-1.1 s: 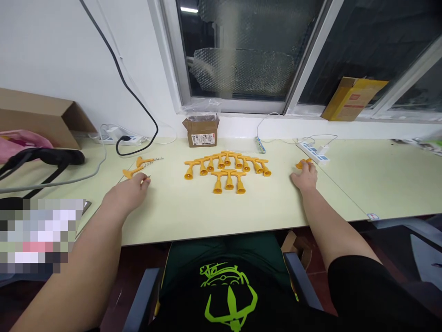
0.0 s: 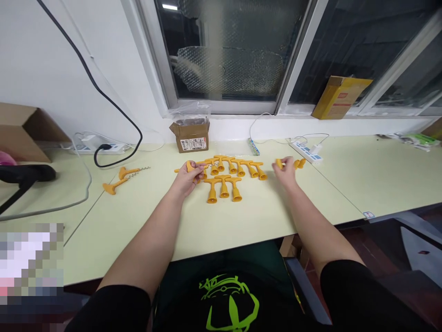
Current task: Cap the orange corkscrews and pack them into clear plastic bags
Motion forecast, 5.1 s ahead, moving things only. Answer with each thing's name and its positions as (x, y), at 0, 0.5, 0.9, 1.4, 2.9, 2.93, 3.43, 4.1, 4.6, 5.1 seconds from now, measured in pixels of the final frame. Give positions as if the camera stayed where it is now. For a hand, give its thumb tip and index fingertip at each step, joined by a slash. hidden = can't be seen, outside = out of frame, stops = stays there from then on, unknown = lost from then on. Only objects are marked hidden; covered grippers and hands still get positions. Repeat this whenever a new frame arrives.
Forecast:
orange T-handle corkscrew: (193, 167) (198, 169) (199, 171) (205, 175) (209, 180) (209, 179) (243, 176) (247, 184) stops
orange T-handle corkscrew: (113, 186) (113, 186) (113, 186) (113, 186) (113, 186) (113, 186) (113, 186) (113, 186) (136, 198) (183, 164)
orange corkscrew cap: (279, 164) (226, 170) (229, 169) (227, 175) (230, 184) (231, 185) (250, 189) (250, 197) stops
orange corkscrew cap: (296, 164) (296, 164) (296, 164) (296, 164) (296, 164) (296, 164) (296, 164) (296, 164) (295, 166) (267, 157)
left hand: (205, 169)/(194, 168) (210, 171)/(198, 168) (212, 173)/(202, 167) (220, 179)/(207, 173) (224, 188)/(210, 177) (224, 189)/(211, 178) (205, 169)/(197, 165) (129, 193)/(122, 187) (132, 204)/(128, 195) (194, 162)/(193, 163)
right hand: (267, 164)/(272, 161) (229, 172)/(229, 165) (231, 172)/(232, 165) (225, 177)/(227, 173) (225, 176)/(226, 182) (225, 178)/(225, 183) (247, 188)/(252, 184) (267, 175)/(271, 173) (291, 170)/(297, 162) (259, 160)/(261, 154)

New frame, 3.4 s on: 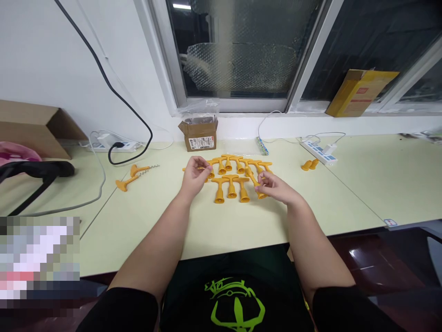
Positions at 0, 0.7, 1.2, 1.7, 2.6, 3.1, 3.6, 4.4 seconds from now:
orange T-handle corkscrew: (251, 176) (255, 185) stops
orange T-handle corkscrew: (125, 184) (125, 184) (145, 195) (191, 163) (215, 178) (218, 180) (215, 179) (273, 188)
orange corkscrew cap: (307, 166) (307, 166) (307, 166) (278, 157) (237, 175) (239, 183) (237, 185) (280, 203)
left hand: (213, 168)/(205, 164) (140, 190)/(133, 184) (142, 202)/(138, 192) (202, 161)/(201, 162) (224, 172)/(219, 175) (233, 185)/(220, 181) (231, 187)/(219, 181) (166, 174)/(165, 167)
right hand: (256, 189)/(261, 184) (277, 175)/(281, 173) (302, 170)/(309, 162) (269, 160)/(271, 154) (235, 180)/(236, 174) (234, 176)/(234, 183) (235, 179)/(234, 184) (273, 200)/(276, 194)

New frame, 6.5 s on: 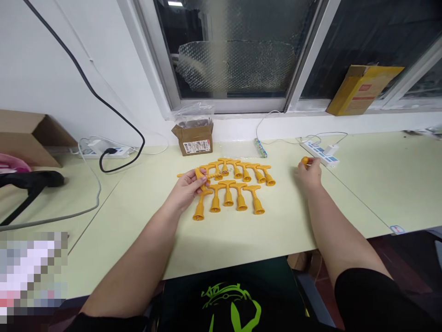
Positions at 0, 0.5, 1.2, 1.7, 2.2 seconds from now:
orange T-handle corkscrew: (201, 174) (207, 187) (209, 194) (220, 202) (217, 197)
orange corkscrew cap: (305, 161) (246, 183) (241, 192) (243, 200) (241, 193)
left hand: (208, 177)/(206, 172) (214, 185)/(212, 179) (221, 192)/(217, 189) (221, 204)/(227, 206) (225, 200)/(224, 197)
right hand: (300, 164)/(306, 158) (244, 189)/(244, 181) (237, 199)/(237, 192) (237, 190)/(241, 197) (239, 191)/(241, 192)

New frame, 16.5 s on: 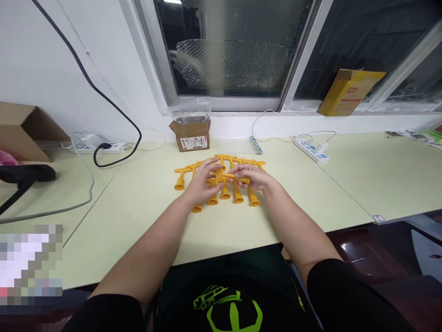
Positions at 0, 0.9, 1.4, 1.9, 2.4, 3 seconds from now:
orange T-handle corkscrew: (222, 178) (216, 177) (216, 176) (217, 176) (219, 177) (261, 187)
orange corkscrew cap: (242, 180) (236, 184) (238, 180) (236, 184) (238, 193) (271, 200)
left hand: (222, 184)/(224, 168) (215, 178)/(213, 170) (212, 178)/(214, 173) (216, 181)/(214, 169) (215, 182)/(217, 175) (206, 180)/(210, 180)
right hand: (236, 177)/(230, 174) (231, 187)/(229, 184) (234, 183)/(231, 179) (229, 186)/(233, 183) (230, 182)/(226, 185) (265, 194)/(265, 193)

